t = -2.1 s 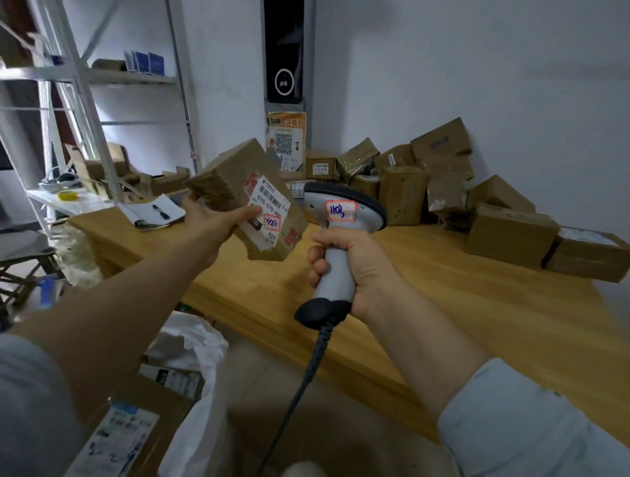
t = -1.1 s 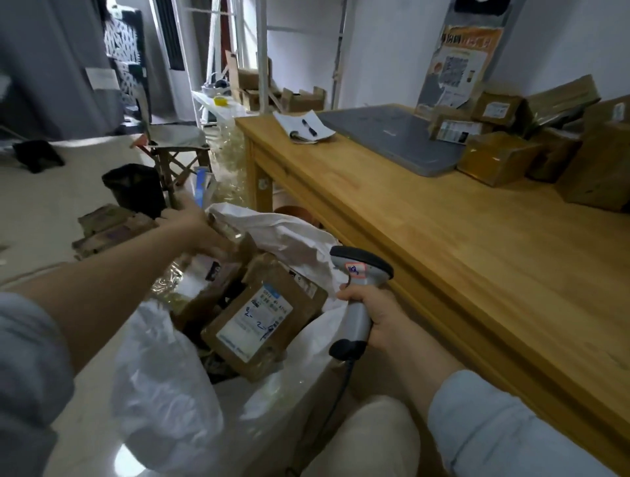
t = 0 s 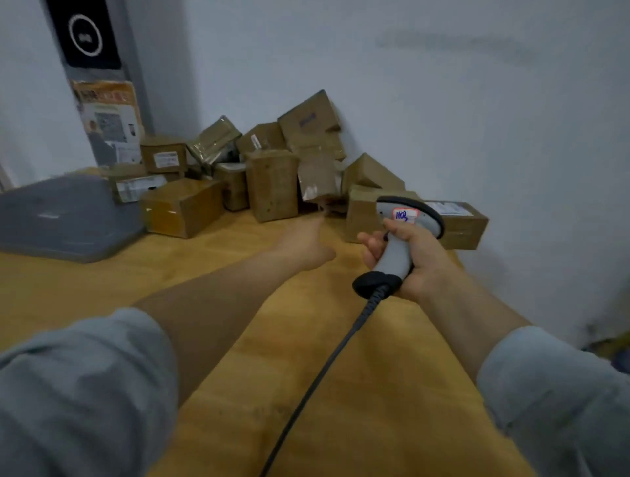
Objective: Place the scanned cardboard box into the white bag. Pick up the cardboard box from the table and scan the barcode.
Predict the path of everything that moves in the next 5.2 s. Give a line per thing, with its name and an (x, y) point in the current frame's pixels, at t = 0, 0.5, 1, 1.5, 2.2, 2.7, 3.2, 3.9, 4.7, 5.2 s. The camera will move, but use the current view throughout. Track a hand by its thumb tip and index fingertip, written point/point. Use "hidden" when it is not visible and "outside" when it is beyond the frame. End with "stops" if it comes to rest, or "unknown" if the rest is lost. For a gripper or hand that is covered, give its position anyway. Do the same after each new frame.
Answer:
gray handheld barcode scanner: (398, 243) (412, 232) (422, 233) (416, 271) (382, 314) (340, 305) (263, 297) (12, 362) outside outside
cardboard box with white 150 label and green writing: (366, 213) (377, 213) (382, 220) (313, 274) (289, 315) (271, 306) (155, 235) outside outside outside
left hand: (336, 250)/(323, 212) (362, 217)/(364, 185) (367, 230)/(364, 197) (277, 310)/(281, 233) (254, 267)/(225, 252) (241, 284)/(238, 292) (138, 284)/(97, 255) outside outside outside
right hand: (376, 223)/(375, 236) (394, 214)/(392, 224) (404, 214)/(398, 222) (388, 253)/(383, 262) (336, 295)/(342, 302) (302, 287)/(306, 289) (204, 273)/(222, 289) outside outside outside

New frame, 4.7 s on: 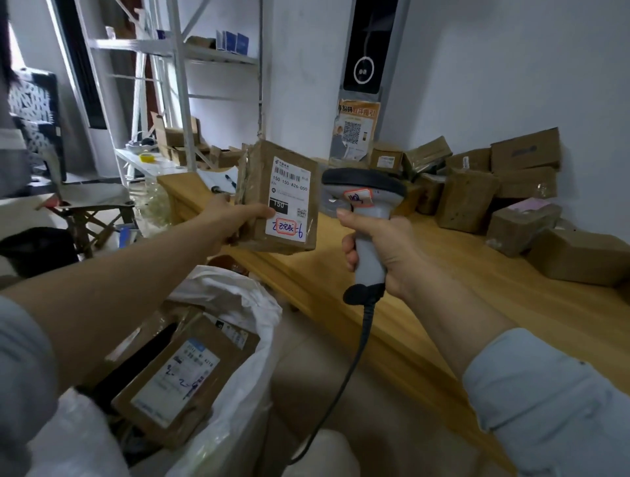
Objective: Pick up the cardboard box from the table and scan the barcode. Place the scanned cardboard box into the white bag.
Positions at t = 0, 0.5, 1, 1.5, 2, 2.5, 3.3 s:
gray handheld barcode scanner: (366, 232) (294, 294) (285, 297) (458, 272) outside outside (614, 338)
cardboard box with white 150 label and green writing: (281, 197) (147, 290) (122, 354) hidden hidden hidden hidden
long cardboard box with blue and white label: (581, 258) (581, 258) (581, 258) (581, 258) (581, 258) (584, 259) (502, 273)
left hand: (273, 210)/(243, 201) (153, 300)/(120, 263) (174, 312)/(140, 304) (398, 252)/(377, 228) (564, 265)/(549, 253) (591, 260)/(574, 236) (471, 301)/(485, 249)
right hand: (333, 215)/(343, 224) (268, 295)/(276, 294) (258, 297)/(265, 296) (427, 258)/(436, 265) (604, 268)/(616, 271) (611, 269)/(616, 270) (574, 319)/(583, 321)

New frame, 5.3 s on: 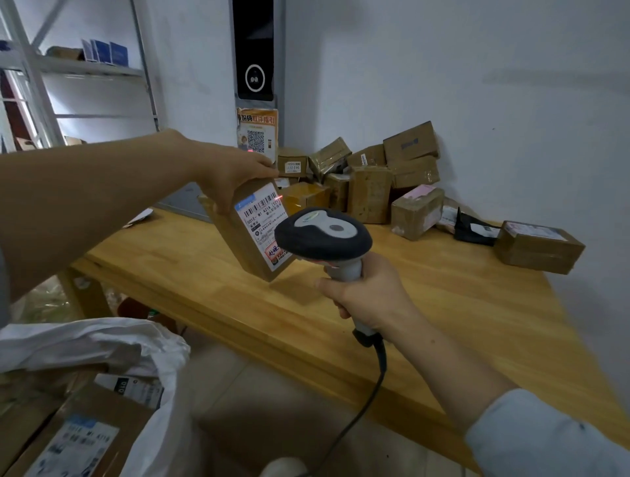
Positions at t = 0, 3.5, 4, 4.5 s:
gray handheld barcode scanner: (343, 271) (108, 328) (82, 249) (97, 280)
long cardboard box with blue and white label: (254, 228) (104, 395) stops
large white woven bag: (103, 398) outside outside outside
left hand: (227, 213)/(275, 170) outside outside outside
right hand: (316, 279)/(326, 271) (95, 337)/(98, 329) (70, 264)/(71, 249) (77, 292)/(88, 276)

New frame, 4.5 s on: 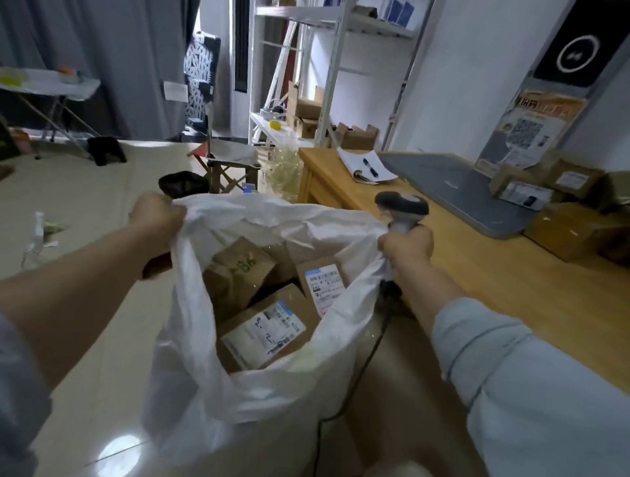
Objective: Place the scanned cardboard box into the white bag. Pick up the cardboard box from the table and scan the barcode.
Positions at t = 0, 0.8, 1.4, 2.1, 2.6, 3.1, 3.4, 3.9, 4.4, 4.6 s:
gray handheld barcode scanner: (398, 236) (396, 270) (435, 311) outside outside outside outside outside outside outside
large white woven bag: (271, 329) (279, 344) (290, 377) (454, 286) stops
left hand: (178, 205)/(178, 212) (186, 240)/(184, 247) (306, 228)/(278, 218) outside outside outside outside outside outside/(603, 295) outside/(608, 276)
right hand: (379, 239)/(392, 229) (385, 277)/(388, 269) (406, 303)/(416, 309) outside outside outside outside outside outside outside

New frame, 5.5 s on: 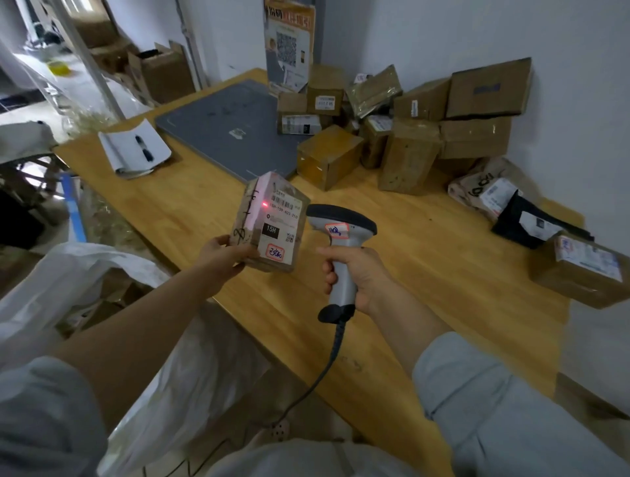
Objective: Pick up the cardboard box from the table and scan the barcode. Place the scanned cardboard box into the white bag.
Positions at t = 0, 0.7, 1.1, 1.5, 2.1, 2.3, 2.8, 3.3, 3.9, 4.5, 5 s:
gray handheld barcode scanner: (342, 259) (320, 241) (295, 243) (226, 263) (208, 261) (256, 251) (519, 269) (617, 324) (607, 318) (603, 328) (505, 288)
small cardboard box with pink sticker: (271, 222) (249, 220) (219, 225) (54, 293) (116, 354) hidden hidden hidden hidden hidden hidden
flat cardboard box with blue and white label: (581, 269) (581, 269) (581, 269) (581, 269) (581, 269) (581, 269) (581, 269) (599, 266) (558, 264) (517, 265) (456, 265)
left hand: (257, 255)/(239, 242) (241, 253)/(223, 240) (214, 256)/(197, 251) (83, 307)/(70, 317) (122, 300)/(105, 315) (183, 252)/(164, 241) (447, 243)/(436, 213) (580, 281)/(596, 254) (536, 256)/(541, 248) (532, 301)/(545, 281) (423, 255)/(404, 243)
right hand: (313, 254)/(325, 257) (293, 238)/(304, 240) (267, 243)/(275, 243) (199, 270)/(208, 266) (183, 267)/(191, 265) (231, 251)/(238, 251) (495, 253)/(504, 257) (591, 301)/(603, 306) (580, 298)/(592, 302) (575, 309)/(586, 312) (483, 280)/(489, 280)

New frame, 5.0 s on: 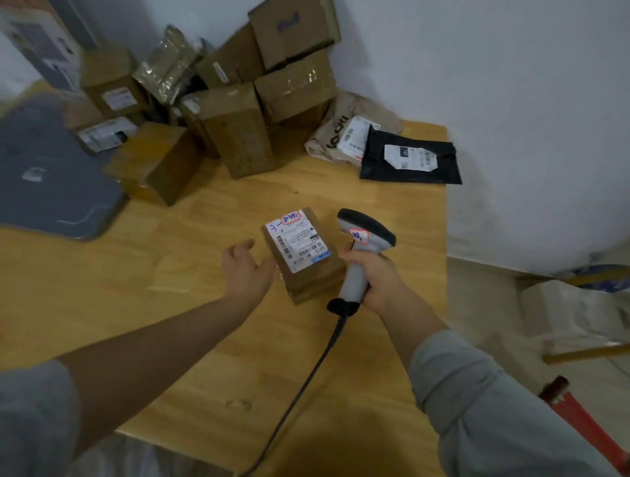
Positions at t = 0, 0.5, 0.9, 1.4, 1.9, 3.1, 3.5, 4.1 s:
gray handheld barcode scanner: (358, 258) (275, 261) (176, 276) (81, 324) (26, 357) outside (7, 379) (307, 200)
flat cardboard box with blue and white label: (303, 253) (205, 245) (79, 245) outside outside outside outside hidden
left hand: (271, 253)/(255, 243) (209, 268)/(196, 272) (80, 274)/(84, 263) outside outside outside outside (253, 207)/(236, 175)
right hand: (334, 258)/(342, 254) (245, 265)/(255, 252) (136, 280)/(140, 271) (57, 353)/(64, 348) (19, 384)/outside outside outside (281, 198)/(285, 200)

